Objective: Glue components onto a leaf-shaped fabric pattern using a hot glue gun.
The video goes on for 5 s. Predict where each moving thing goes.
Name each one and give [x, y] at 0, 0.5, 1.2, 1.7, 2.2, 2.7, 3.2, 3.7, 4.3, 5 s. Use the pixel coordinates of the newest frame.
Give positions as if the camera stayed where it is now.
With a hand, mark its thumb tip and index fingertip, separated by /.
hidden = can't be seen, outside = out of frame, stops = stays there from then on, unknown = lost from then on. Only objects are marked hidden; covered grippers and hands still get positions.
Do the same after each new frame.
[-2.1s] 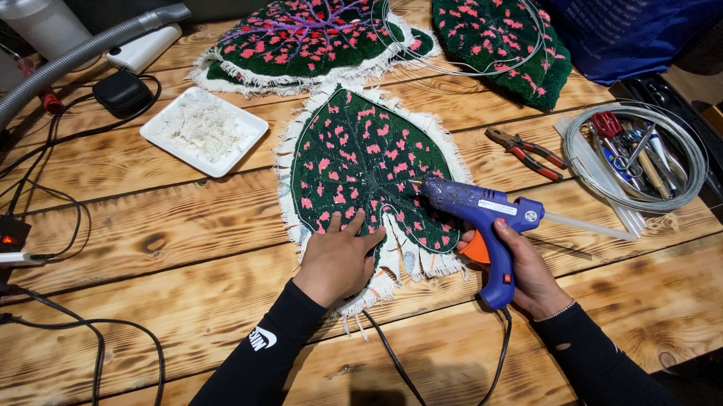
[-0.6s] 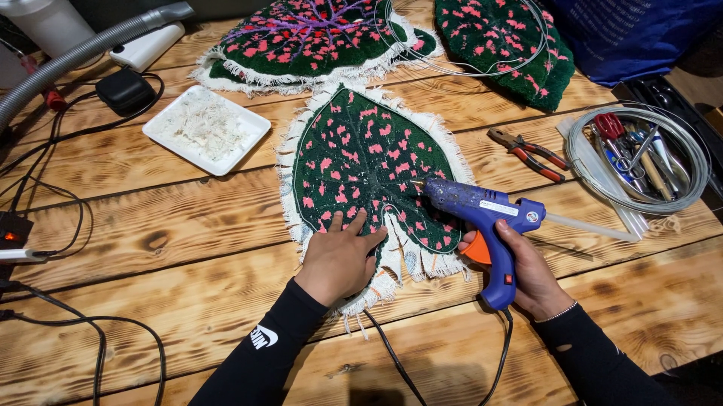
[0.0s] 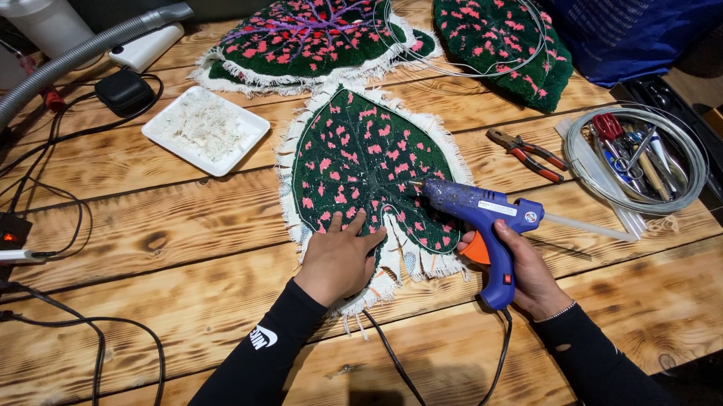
blue hot glue gun: [483, 214] [483, 214] [483, 213] [483, 213] [484, 216] [495, 209] [494, 203] [450, 209] [453, 208] [457, 212]
right hand: [499, 222]/[471, 230] [499, 222]/[469, 231] [500, 221]/[471, 229] [499, 220]/[470, 230] [497, 222]/[468, 223] [512, 214]/[481, 216] [507, 208]/[481, 213] [458, 213]/[438, 220] [461, 212]/[439, 219] [469, 210]/[444, 225]

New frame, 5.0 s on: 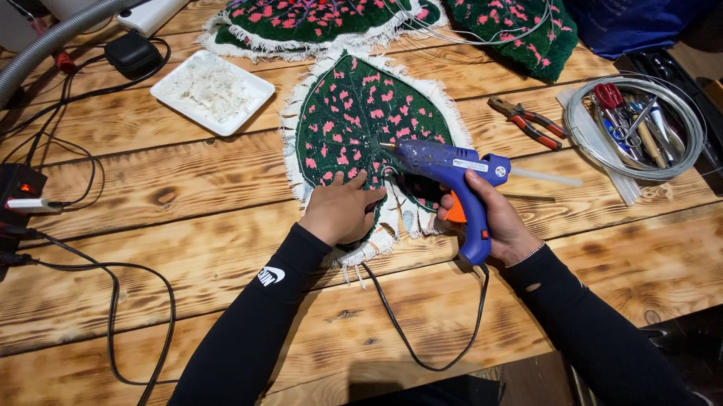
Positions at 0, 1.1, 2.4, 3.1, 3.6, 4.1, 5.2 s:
blue hot glue gun: [458, 174] [456, 177] [475, 169] [474, 176] stops
right hand: [470, 172]/[444, 187] [468, 176]/[447, 192] [481, 180]/[465, 175] [484, 190]/[466, 176] [479, 192]/[463, 189] [481, 187]/[465, 188] [490, 181]/[453, 192]

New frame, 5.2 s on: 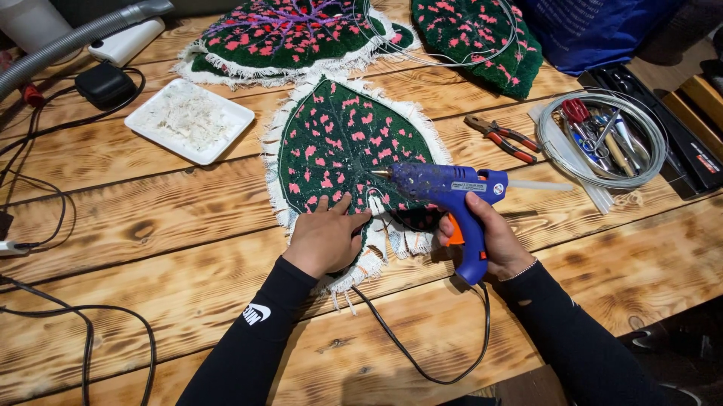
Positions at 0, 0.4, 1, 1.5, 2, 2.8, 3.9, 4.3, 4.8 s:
blue hot glue gun: [453, 194] [456, 186] [449, 180] [446, 178] [445, 177] [430, 192] [425, 196] stops
left hand: [356, 237]/[368, 212] [356, 237]/[369, 211] [357, 237]/[369, 211] [357, 236]/[369, 210] [357, 236]/[369, 210] [356, 237]/[369, 211] [380, 227]/[368, 211] [381, 220]/[367, 209] [398, 231]/[370, 228]
right hand: [471, 194]/[436, 206] [485, 181]/[438, 197] [488, 183]/[437, 183] [478, 183]/[435, 182] [477, 182]/[434, 186] [455, 192]/[438, 209] [399, 175]/[387, 196] [412, 175]/[396, 191] [392, 196]/[368, 214]

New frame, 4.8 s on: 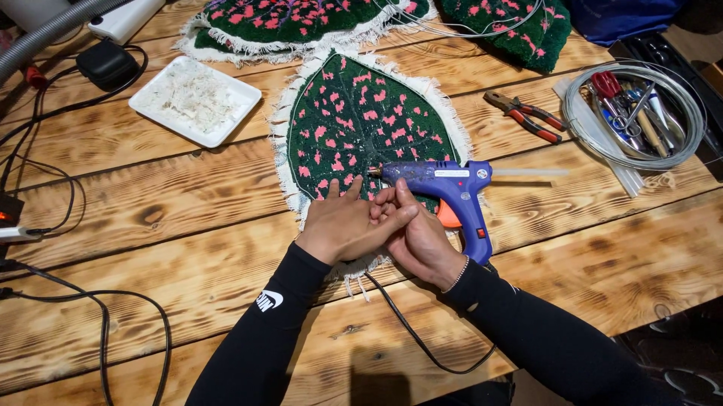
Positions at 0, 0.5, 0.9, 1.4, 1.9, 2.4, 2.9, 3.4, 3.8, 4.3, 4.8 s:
left hand: [414, 219]/[383, 215] [412, 212]/[381, 208] [411, 212]/[384, 209] [407, 208]/[379, 214] [410, 216]/[378, 215] [415, 240]/[376, 224] [413, 229]/[384, 212] [401, 222]/[380, 217] stops
right hand: [407, 182]/[381, 202] [406, 181]/[382, 202] [404, 182]/[381, 203] [404, 183]/[383, 203] [407, 180]/[380, 205] [407, 185]/[378, 208] [404, 183]/[379, 207] [402, 186]/[379, 209] [401, 188]/[380, 210] [395, 190]/[378, 210] [394, 191]/[378, 212]

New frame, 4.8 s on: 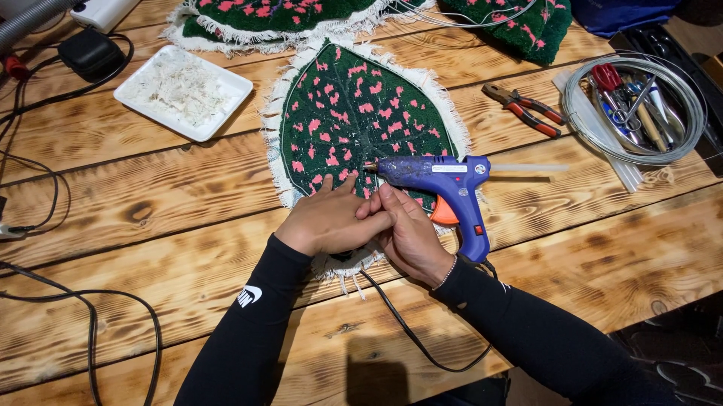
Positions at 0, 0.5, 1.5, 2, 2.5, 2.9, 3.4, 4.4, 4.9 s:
left hand: [392, 218]/[381, 209] [391, 216]/[378, 217] [391, 214]/[382, 210] [391, 214]/[381, 214] [387, 213]/[371, 223] [388, 214]/[373, 224] [387, 213]/[369, 230] [387, 213]/[367, 230] [383, 235]/[372, 220]
right hand: [390, 186]/[374, 208] [389, 187]/[374, 208] [390, 185]/[376, 209] [389, 186]/[375, 209] [389, 187]/[374, 208] [389, 186]/[374, 210] [388, 187]/[373, 209] [389, 187]/[374, 209] [417, 175]/[396, 197]

